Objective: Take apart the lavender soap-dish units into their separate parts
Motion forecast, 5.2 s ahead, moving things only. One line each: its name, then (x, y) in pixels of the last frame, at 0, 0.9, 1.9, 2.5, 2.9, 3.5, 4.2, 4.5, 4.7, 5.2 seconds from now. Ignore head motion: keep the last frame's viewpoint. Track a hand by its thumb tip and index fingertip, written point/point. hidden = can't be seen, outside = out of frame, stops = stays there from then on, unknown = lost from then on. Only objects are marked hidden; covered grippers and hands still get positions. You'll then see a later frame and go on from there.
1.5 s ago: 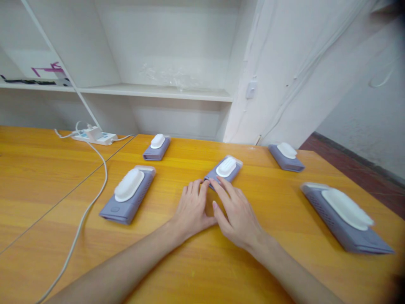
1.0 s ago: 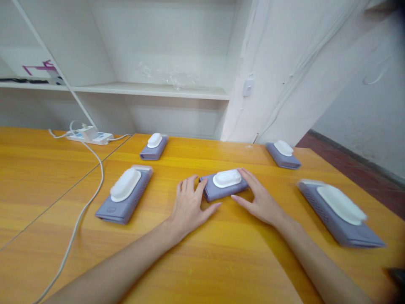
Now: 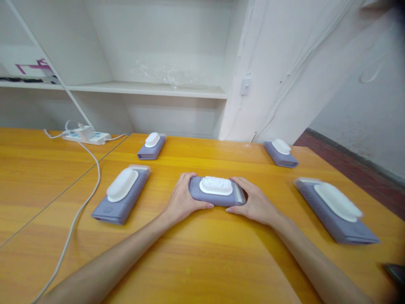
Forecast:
lavender soap-box body: (215, 193) (208, 183) (214, 193) (212, 187) (208, 181) (207, 180) (208, 180) (208, 180) (208, 180) (210, 186)
white oval brush: (216, 185) (210, 176) (217, 185) (214, 179) (210, 174) (209, 172) (209, 173) (209, 173) (209, 173) (212, 178)
clear plastic cap: (243, 195) (239, 186) (237, 179) (237, 179) (237, 179) (237, 179) (236, 178) (236, 177) (237, 176) (248, 175)
small white roller: (239, 193) (233, 179) (244, 195) (249, 183) (245, 182) (239, 190) (236, 181) (235, 178) (234, 175) (249, 174)
lavender end cap: (194, 188) (187, 182) (191, 186) (189, 184) (185, 181) (184, 181) (184, 180) (184, 180) (184, 181) (189, 183)
left hand: (212, 206)/(198, 176) (208, 195)/(192, 172) (212, 206)/(200, 173) (210, 200)/(195, 172) (207, 194)/(191, 169) (207, 193)/(190, 169) unknown
right hand: (228, 209)/(229, 179) (232, 197)/(242, 169) (230, 210)/(238, 183) (250, 183)/(253, 172) (243, 184)/(246, 167) (233, 189)/(233, 179) (234, 189)/(235, 186) (229, 193)/(229, 180) (234, 190)/(233, 180) (239, 186)/(241, 172)

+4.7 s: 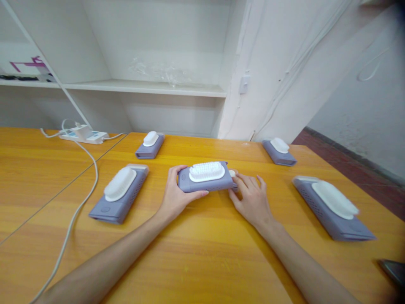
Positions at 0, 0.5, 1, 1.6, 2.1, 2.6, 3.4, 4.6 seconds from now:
lavender soap-box body: (206, 179) (208, 185) (210, 193) (211, 192) (208, 192) (207, 192) (211, 191) (207, 189)
white oval brush: (207, 171) (210, 177) (210, 186) (206, 193) (204, 193) (203, 197) (206, 182) (204, 180)
clear plastic cap: (235, 175) (246, 174) (251, 174) stops
small white roller: (232, 174) (247, 172) (249, 174) stops
lavender end cap: (182, 180) (188, 181) (192, 188) hidden hidden hidden hidden (189, 185)
left hand: (205, 192)/(188, 167) (208, 195)/(193, 171) (209, 196)/(199, 173) (216, 206)/(200, 177) (212, 200)/(203, 181) (211, 201)/(202, 184) (211, 194)/(198, 173) (206, 187)/(196, 174)
right hand: (233, 188)/(231, 179) (238, 184)/(239, 171) (218, 208)/(223, 177) (215, 209)/(215, 189) (215, 207)/(210, 190) (214, 210)/(209, 195) (218, 200)/(224, 176) (221, 199)/(220, 181)

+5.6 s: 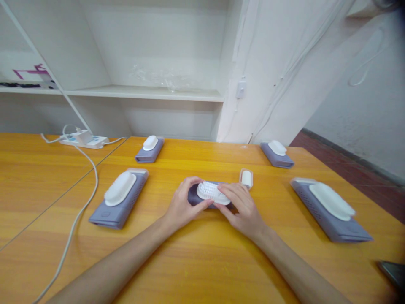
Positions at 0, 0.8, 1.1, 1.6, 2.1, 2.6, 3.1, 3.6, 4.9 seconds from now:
lavender soap-box body: (206, 195) (203, 181) (204, 180) (205, 185) (205, 184) (213, 180) (212, 181) (212, 184) (205, 188)
white oval brush: (213, 193) (229, 183) (229, 181) stops
lavender end cap: (192, 195) hidden hidden (203, 204) (204, 202) (210, 203) (210, 203) (212, 207) (221, 208)
left hand: (211, 202)/(202, 183) (202, 191)/(198, 182) (203, 191)/(199, 181) (206, 196)/(204, 182) (212, 208)/(205, 179) (216, 211)/(213, 180) (208, 191)/(208, 179) (208, 192)/(208, 182) (202, 187)/(194, 176)
right hand: (220, 204)/(218, 189) (226, 192)/(229, 183) (226, 191)/(229, 183) (229, 190)/(231, 181) (221, 201)/(220, 198) (213, 201)/(228, 174) (215, 202)/(220, 179) (212, 207)/(214, 183) (218, 207)/(214, 185)

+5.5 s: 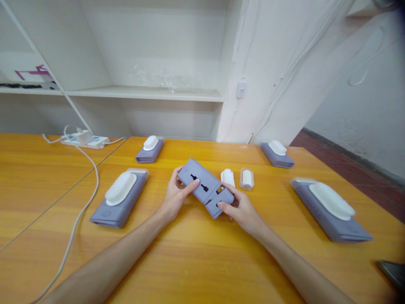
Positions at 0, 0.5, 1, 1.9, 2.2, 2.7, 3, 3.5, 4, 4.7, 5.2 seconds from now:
lavender soap-box body: (200, 182) (181, 173) (197, 187) (201, 189) stops
lavender end cap: (220, 203) (232, 194) (245, 185) (220, 196) (219, 198) (227, 202) (223, 196) stops
metal coil spring: hidden hidden (232, 165) (198, 181) (181, 194) (175, 177) (193, 176) (215, 192) (207, 191) (206, 171) (184, 170)
flat lavender pusher plate: hidden hidden (223, 153) (183, 170) (167, 195) (158, 169) (191, 159) (213, 177) (238, 196) (244, 185) (242, 196)
left hand: (199, 181)/(189, 168) (177, 170)/(163, 166) (195, 177)/(186, 167) (209, 199)/(206, 172) (206, 192)/(209, 189) (191, 183)/(189, 179) (200, 191)/(197, 178) (208, 205)/(213, 195) (204, 200)/(202, 191) (186, 181)/(187, 184) (178, 174)/(178, 172)

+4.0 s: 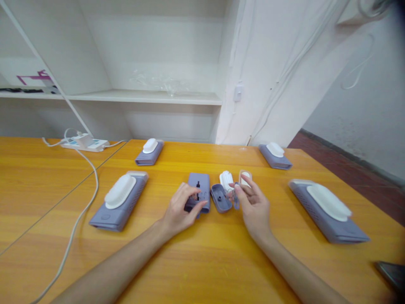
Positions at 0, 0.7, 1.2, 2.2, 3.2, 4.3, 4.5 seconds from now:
lavender soap-box body: (199, 192) (199, 192) (199, 192) (199, 192) (205, 185) (212, 157) (213, 154)
metal coil spring: (206, 193) (205, 173) (183, 173) (185, 180) (182, 176) stops
flat lavender pusher plate: (236, 198) (242, 187) (240, 198) stops
left hand: (202, 202)/(201, 193) (185, 184)/(186, 187) (177, 177)/(177, 175) (186, 187)/(185, 190) (201, 204)/(206, 186) (199, 197)/(199, 199) (199, 197)/(198, 199)
right hand: (236, 188)/(242, 174) (239, 190)/(248, 175) (236, 195)/(237, 182) (235, 195)/(235, 184) (210, 220)/(203, 209) (214, 169)/(212, 167) (215, 165)/(214, 164)

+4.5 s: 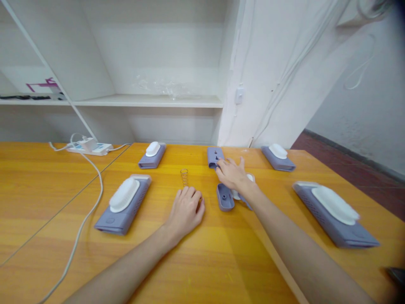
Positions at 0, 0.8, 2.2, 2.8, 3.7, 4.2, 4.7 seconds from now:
white oval brush: (236, 195) (236, 195) (224, 172) (221, 153) (213, 149) (216, 147) (216, 147)
clear plastic cap: (251, 178) (251, 178) (251, 178) (251, 178) (251, 178) (245, 172) (241, 167)
small white roller: (251, 178) (251, 178) (251, 178) (251, 178) hidden hidden (242, 167)
right hand: (218, 168)/(217, 167) (223, 171)/(220, 162) (227, 176)/(223, 163) (221, 159)/(221, 148) (219, 157)/(214, 150) (226, 163)/(227, 157) (241, 169)/(247, 160)

